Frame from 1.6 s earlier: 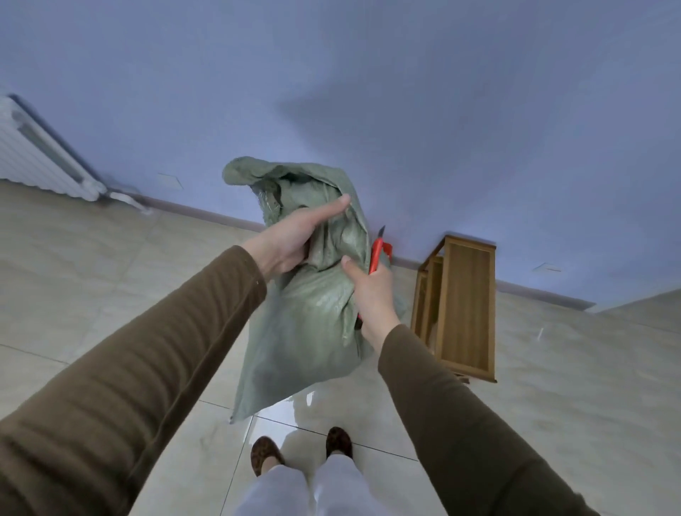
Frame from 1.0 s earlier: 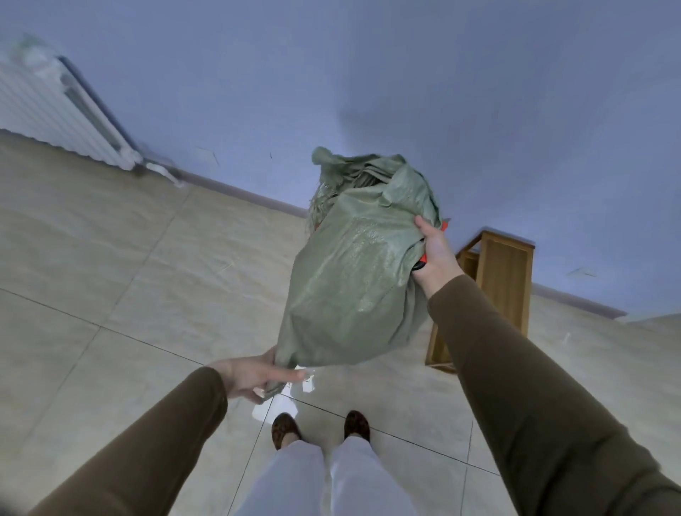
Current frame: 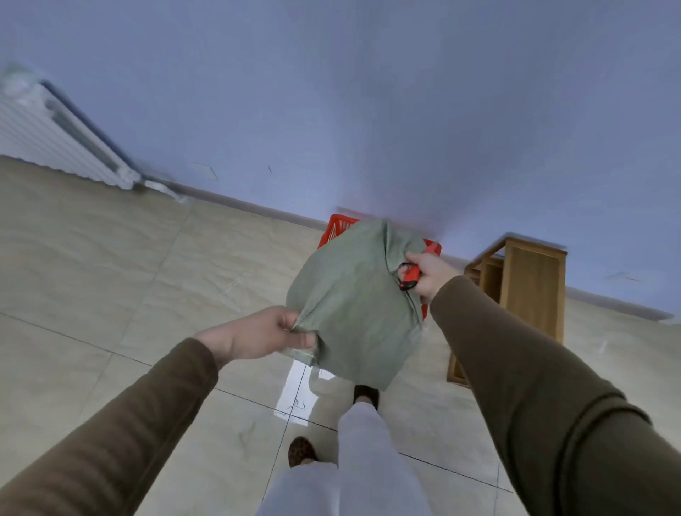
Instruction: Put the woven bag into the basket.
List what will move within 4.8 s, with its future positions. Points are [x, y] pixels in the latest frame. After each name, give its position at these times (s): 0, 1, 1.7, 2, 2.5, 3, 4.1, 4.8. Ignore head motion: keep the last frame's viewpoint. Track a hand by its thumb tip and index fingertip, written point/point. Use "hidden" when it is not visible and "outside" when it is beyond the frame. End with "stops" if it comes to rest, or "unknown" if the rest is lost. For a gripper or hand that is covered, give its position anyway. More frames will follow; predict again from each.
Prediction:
green woven bag: [356, 300] [400, 262] [385, 245] [383, 238] [381, 244] [392, 255] [413, 211] [424, 204]
red utility knife: [412, 276] [405, 361] [364, 353] [350, 347] [422, 316] [430, 216] [462, 114] [470, 78]
left hand: [311, 341]/[318, 344] [379, 191]/[384, 195] [365, 159]/[371, 162] [362, 144]/[370, 147] [332, 168]/[335, 175] [400, 237]/[416, 234] [384, 192]/[373, 192] [402, 149]/[395, 154]
right hand: [404, 258]/[407, 256] [392, 351]/[391, 353] [360, 335]/[354, 340] [343, 329]/[334, 331] [413, 310]/[411, 311] [410, 230]/[411, 223] [438, 136]/[444, 143] [450, 91]/[453, 97]

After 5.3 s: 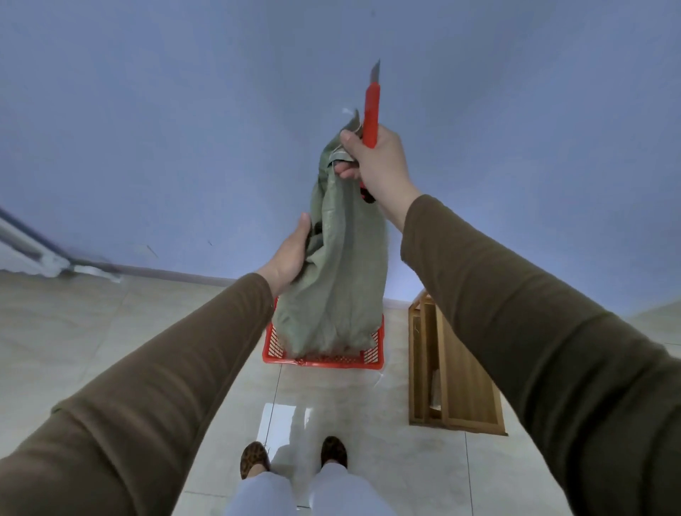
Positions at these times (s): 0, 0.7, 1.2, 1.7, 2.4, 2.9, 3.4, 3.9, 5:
green woven bag: [338, 255] [333, 248] [339, 195] [332, 209] [330, 245] [333, 266] [328, 254] [344, 267] [346, 280]
red utility knife: [370, 126] [374, 101] [417, 7] [397, 38] [373, 123] [391, 165] [376, 171] [394, 177] [396, 205]
left hand: [304, 210]/[330, 221] [302, 181]/[331, 199] [308, 108]/[348, 121] [347, 96]/[351, 80] [353, 137]/[356, 150] [363, 198]/[360, 167] [360, 167]/[344, 188] [360, 221]/[346, 153] [360, 247]/[343, 171]
right hand: [343, 141]/[346, 147] [352, 90]/[354, 97] [376, 2]/[374, 6] [358, 24]/[350, 32] [354, 144]/[345, 146] [358, 158]/[358, 179] [359, 184]/[352, 152] [369, 169]/[356, 182] [370, 194]/[357, 205]

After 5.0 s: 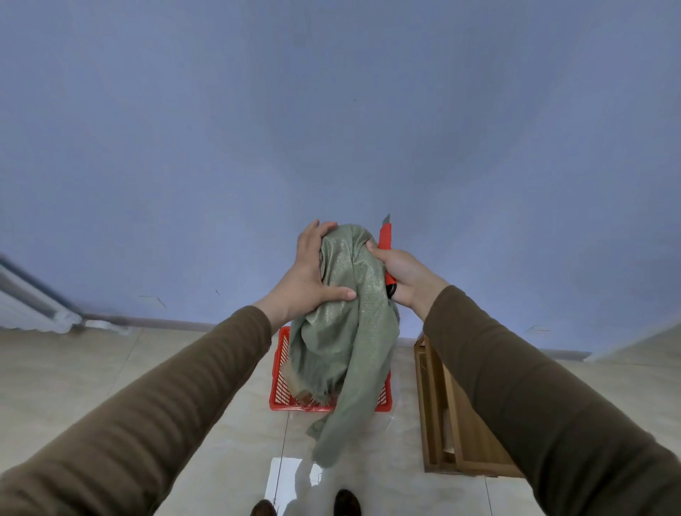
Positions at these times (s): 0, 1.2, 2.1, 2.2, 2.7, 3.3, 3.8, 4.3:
green woven bag: [346, 325] [346, 347] [334, 342] [334, 343] [339, 345] [327, 337] [336, 335] [328, 331]
red utility knife: [386, 253] [395, 277] [408, 269] [387, 279] [392, 280] [399, 281] [399, 283] [390, 287]
left hand: [356, 293]/[337, 228] [353, 296]/[316, 222] [335, 280]/[306, 250] [337, 281]/[309, 252] [353, 287]/[316, 254] [337, 297]/[314, 271] [352, 309]/[320, 257] [338, 298]/[303, 253]
right hand: [362, 245]/[352, 254] [372, 274]/[372, 263] [383, 267]/[384, 254] [356, 292]/[379, 246] [354, 299]/[359, 280] [364, 288]/[379, 261] [361, 290]/[366, 281] [364, 276]/[369, 272]

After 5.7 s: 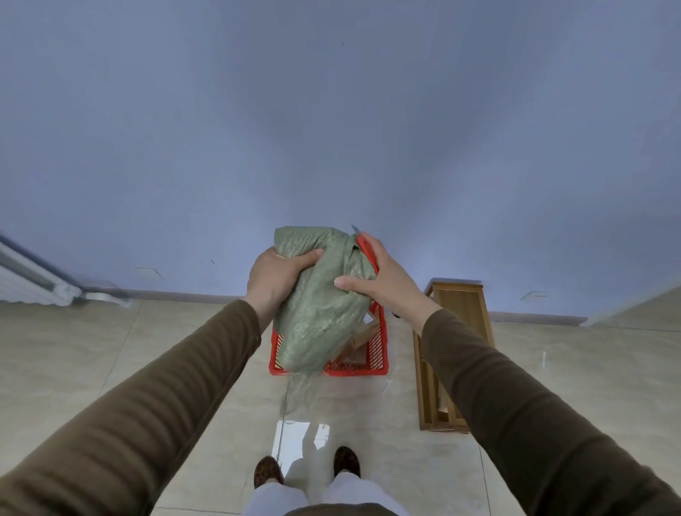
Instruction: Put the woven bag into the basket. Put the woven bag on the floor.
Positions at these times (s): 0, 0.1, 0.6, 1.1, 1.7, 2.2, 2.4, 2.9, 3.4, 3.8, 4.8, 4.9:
green woven bag: [321, 296] [327, 297] [340, 289] [316, 265] [350, 307] [349, 314] [359, 316] [500, 389] outside outside [671, 353] [650, 351]
red utility knife: [368, 253] [373, 251] [392, 251] [367, 264] [384, 257] [423, 279] [403, 348] [562, 443] outside outside outside outside
left hand: [325, 248]/[308, 255] [329, 251]/[314, 260] [328, 285]/[310, 239] [297, 275]/[302, 293] [326, 281]/[341, 286] [334, 316]/[322, 292] [344, 324]/[324, 302] [467, 411]/[435, 354] [657, 422]/[634, 435] [680, 398]/[661, 403] [657, 347]/[644, 349] [638, 347]/[617, 346]
right hand: [332, 279]/[353, 233] [338, 279]/[354, 242] [358, 251]/[362, 257] [343, 290]/[346, 242] [356, 279]/[368, 282] [399, 272]/[400, 282] [382, 325]/[374, 330] [521, 422]/[517, 405] outside outside outside/[678, 352] [670, 345]/[657, 350]

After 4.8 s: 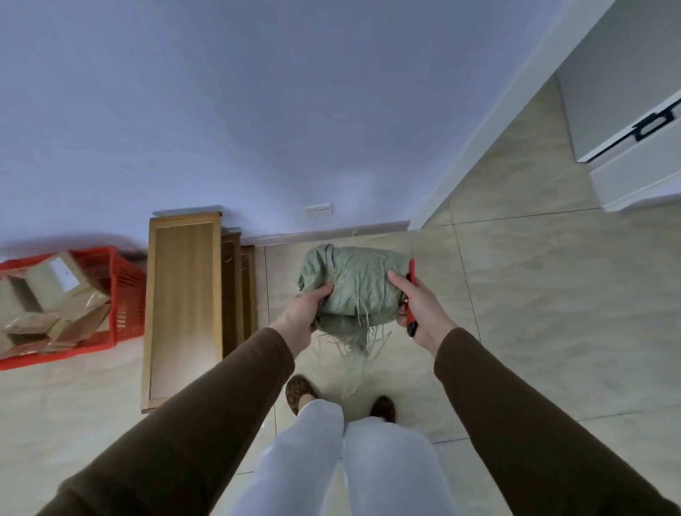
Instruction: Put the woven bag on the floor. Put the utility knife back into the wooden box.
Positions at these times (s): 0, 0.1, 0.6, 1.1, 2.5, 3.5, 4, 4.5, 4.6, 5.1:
green woven bag: [354, 289] [353, 284] [354, 281] [348, 263] [345, 248] stops
red utility knife: [411, 293] [403, 287] [386, 278] [375, 260] [354, 270] [79, 478] outside [7, 472] [22, 457] [124, 387]
left hand: [335, 285]/[329, 287] [335, 282]/[320, 281] [341, 290]/[331, 287] [338, 274]/[329, 269] [319, 281]/[309, 277] outside outside outside outside [85, 394]/[78, 391]
right hand: [386, 275]/[386, 279] [381, 270]/[382, 275] [371, 271]/[373, 273] [364, 256]/[366, 255] [355, 261]/[347, 258] [77, 473]/[103, 423] [54, 480]/[57, 478] [60, 445]/[64, 442] [78, 435]/[78, 433] [163, 383]/[163, 382]

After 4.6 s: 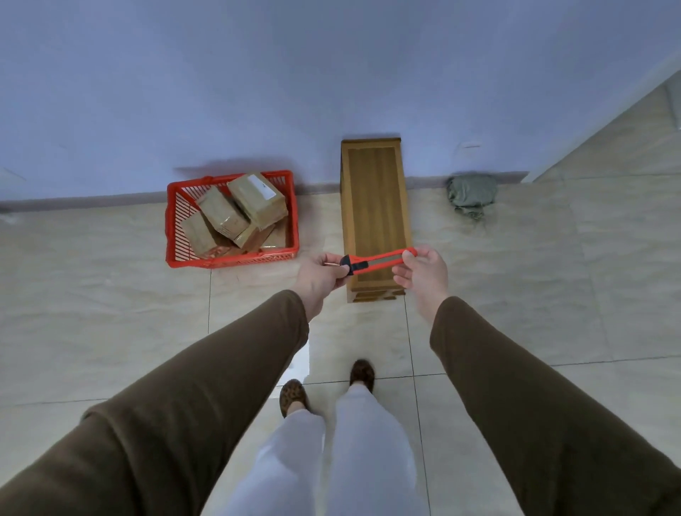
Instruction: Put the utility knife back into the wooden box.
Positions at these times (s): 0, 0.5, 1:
left hand: [345, 272]/[342, 265] [346, 256]/[345, 251] [346, 256]/[344, 252]
right hand: [407, 253]/[411, 251] [402, 254]/[405, 252] [396, 254]/[397, 252]

